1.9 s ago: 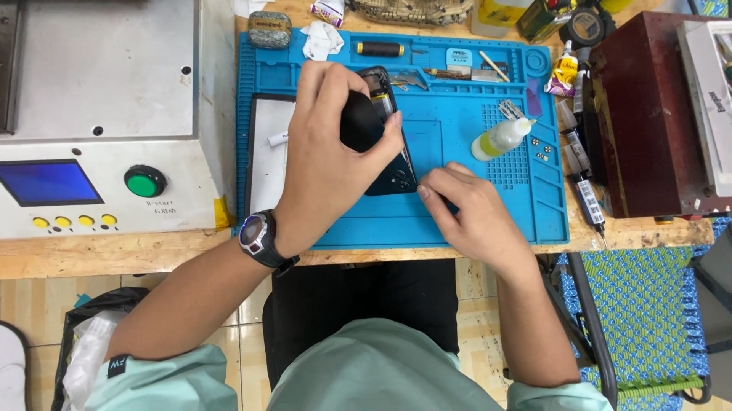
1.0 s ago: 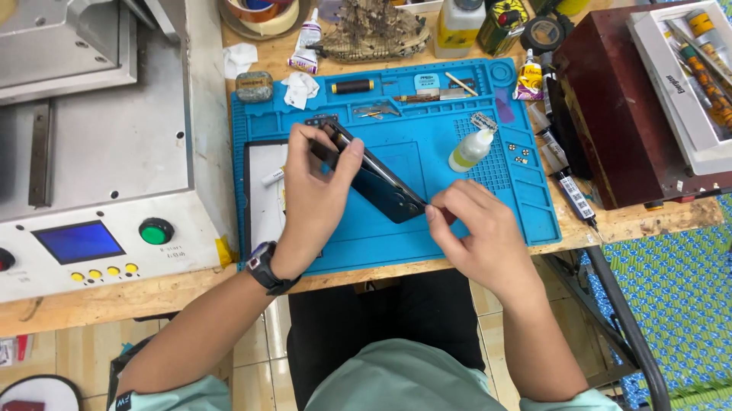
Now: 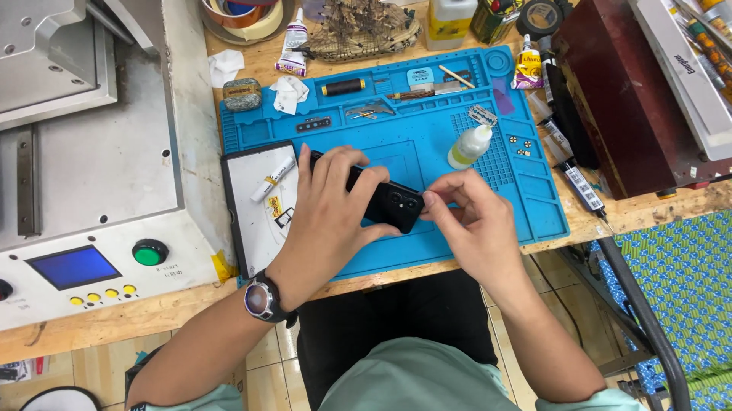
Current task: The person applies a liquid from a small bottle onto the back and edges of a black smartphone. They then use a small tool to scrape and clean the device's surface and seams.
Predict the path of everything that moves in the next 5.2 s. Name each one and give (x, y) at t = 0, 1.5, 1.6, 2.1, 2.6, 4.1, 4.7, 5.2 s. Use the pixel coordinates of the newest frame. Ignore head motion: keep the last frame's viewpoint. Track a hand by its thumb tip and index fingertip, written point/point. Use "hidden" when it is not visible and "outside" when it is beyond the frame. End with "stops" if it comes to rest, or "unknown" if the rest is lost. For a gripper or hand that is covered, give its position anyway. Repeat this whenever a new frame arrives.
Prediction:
thin translucent purple pry pick: (424, 196) (415, 205) (417, 205) (423, 208) (419, 207) (424, 212) stops
left hand: (388, 233)/(384, 177) (417, 235)/(392, 196) (418, 234)/(395, 197) (417, 228)/(394, 196) (416, 230)/(395, 198) (419, 223)/(390, 204) (423, 225)/(389, 202) (424, 229)/(390, 201)
right hand: (429, 197)/(430, 192) (425, 208)/(418, 202) (427, 209)/(420, 203) (432, 210)/(426, 204) (430, 212)/(426, 206) (426, 215)/(439, 230) (427, 214)/(442, 228) (427, 215)/(436, 232)

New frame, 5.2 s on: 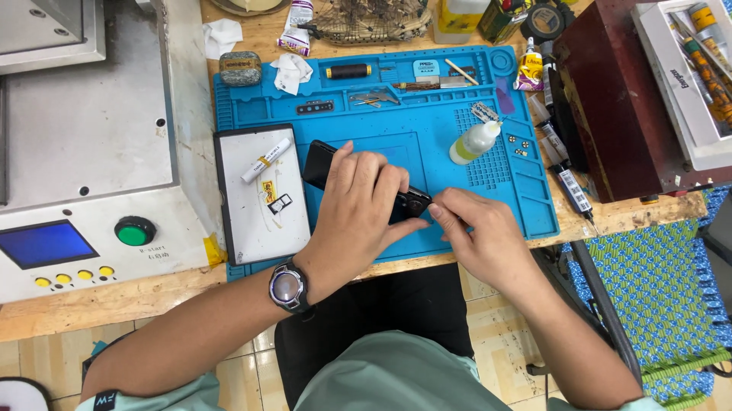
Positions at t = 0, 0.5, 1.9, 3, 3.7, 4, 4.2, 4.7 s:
black smartphone: (366, 183) (369, 181) (369, 180) (368, 167) (364, 168) stops
small clear squeeze bottle with yellow label: (475, 143) (475, 143) (475, 143) (475, 143) (441, 227) (439, 229) (470, 192) (448, 119)
thin translucent purple pry pick: (430, 204) (429, 201) (427, 209) (435, 174) stops
left hand: (427, 220)/(398, 189) (412, 227)/(413, 182) (414, 234)/(408, 190) (404, 202)/(420, 148) (403, 200)/(417, 150) (402, 200)/(416, 151) stops
right hand: (433, 206)/(440, 224) (433, 204)/(433, 213) (427, 211)/(444, 230) (460, 149)/(483, 120) (439, 213)/(430, 213) (438, 216)/(428, 214) (466, 192)/(477, 167) (462, 144)/(484, 114)

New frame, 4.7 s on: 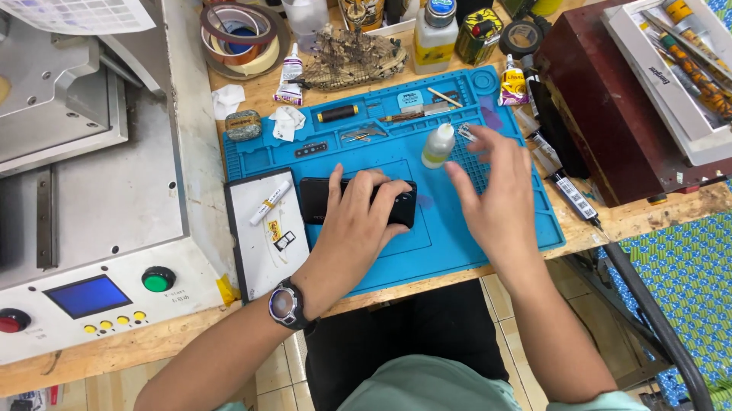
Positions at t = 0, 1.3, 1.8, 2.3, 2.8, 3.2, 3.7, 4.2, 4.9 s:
thin translucent purple pry pick: (424, 202) hidden hidden hidden hidden (433, 214) (424, 217) (424, 221) (422, 224)
left hand: (401, 228)/(406, 186) (403, 229)/(406, 203) (404, 228)/(407, 209) stops
right hand: (450, 169)/(466, 139) (418, 198)/(418, 185) (418, 200)/(420, 189) (419, 198)/(420, 186) (449, 193)/(443, 195) (437, 217)/(430, 209) (426, 218)/(423, 218) (427, 220)/(425, 225) (426, 228)/(421, 226)

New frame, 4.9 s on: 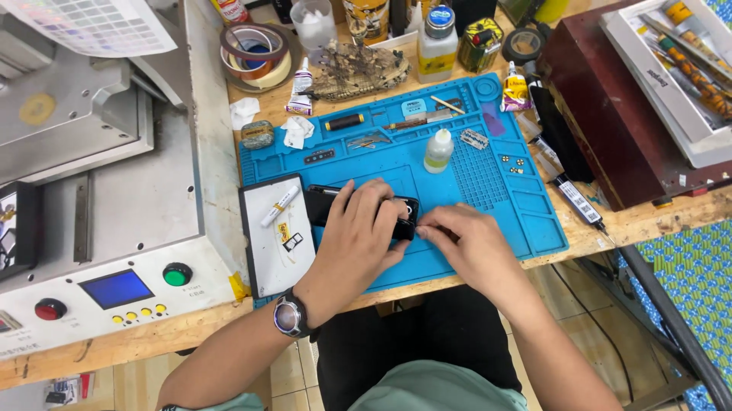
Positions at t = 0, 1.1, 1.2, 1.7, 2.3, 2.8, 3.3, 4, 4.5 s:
black smartphone: (363, 212) (356, 213) (353, 214) (339, 219) (340, 216) (344, 214) (346, 213) (353, 208) (375, 189)
thin translucent purple pry pick: (416, 226) (401, 226) (391, 227) hidden hidden hidden hidden (377, 198) (406, 166)
left hand: (402, 241)/(400, 215) (398, 231)/(361, 209) (398, 235)/(348, 214) (379, 225)/(350, 211) (376, 217)/(348, 207) (375, 217)/(351, 209) (374, 212)/(359, 210) (378, 209)/(360, 198) (398, 182)/(377, 160)
right hand: (421, 230)/(416, 228) (407, 229)/(408, 228) (399, 231)/(395, 228) (371, 220)/(369, 218) (362, 206)/(376, 209) (373, 211)/(382, 218) (379, 212)/(386, 217) (382, 203)/(393, 206) (425, 154)/(413, 146)

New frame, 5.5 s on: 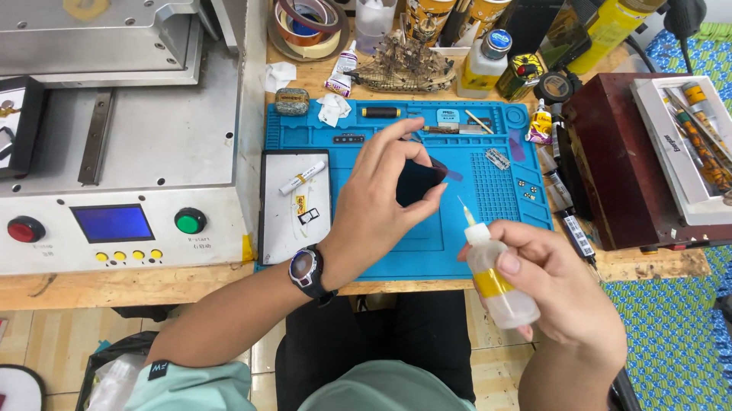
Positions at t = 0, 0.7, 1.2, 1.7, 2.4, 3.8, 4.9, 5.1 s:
black smartphone: (416, 180) (416, 183) (417, 179) (417, 179) (419, 175) (425, 177) (429, 173) (429, 172)
small clear squeeze bottle with yellow label: (499, 277) (486, 254) (479, 161) stops
thin translucent purple pry pick: (453, 175) (452, 178) (454, 174) (445, 172) (447, 172) (437, 187) (447, 192) (445, 193)
left hand: (438, 187)/(423, 166) (438, 189)/(422, 169) (439, 185)/(422, 164) (434, 186)/(423, 166) (440, 185)/(424, 164) (431, 168)/(422, 168) (447, 182)/(429, 177) (444, 183)/(433, 179)
right hand: (497, 254)/(465, 250) (485, 231)/(464, 236) (464, 177)/(500, 133) (451, 173)/(450, 170) (446, 178)/(451, 179) (437, 190)/(445, 196) (446, 199)/(450, 198) (441, 200)/(447, 199)

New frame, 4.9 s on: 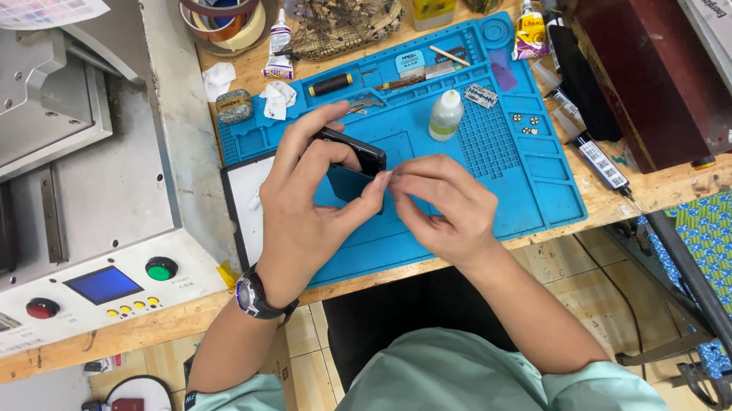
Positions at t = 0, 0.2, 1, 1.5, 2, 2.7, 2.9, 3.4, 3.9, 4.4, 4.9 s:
thin translucent purple pry pick: (390, 177) (390, 178) (387, 181) (384, 180) (384, 185) (384, 186) (385, 187) stops
left hand: (380, 168)/(354, 172) (377, 171)/(360, 172) (381, 178)/(367, 180) (367, 177)/(359, 177) (368, 184)/(354, 181) (369, 184)/(351, 183) (372, 184)/(349, 184) (370, 185)/(352, 181) (357, 182)/(352, 184) (366, 187)/(354, 183) (366, 193)/(351, 193)
right hand: (393, 184)/(394, 184) (389, 186)/(392, 186) (389, 187)/(391, 189) (389, 189)/(392, 186) (387, 190)/(393, 193) (388, 191)/(393, 194) (388, 191)/(394, 195) (389, 193)/(395, 198) (390, 190)/(398, 197) (390, 189)/(400, 198) (392, 195)/(404, 203)

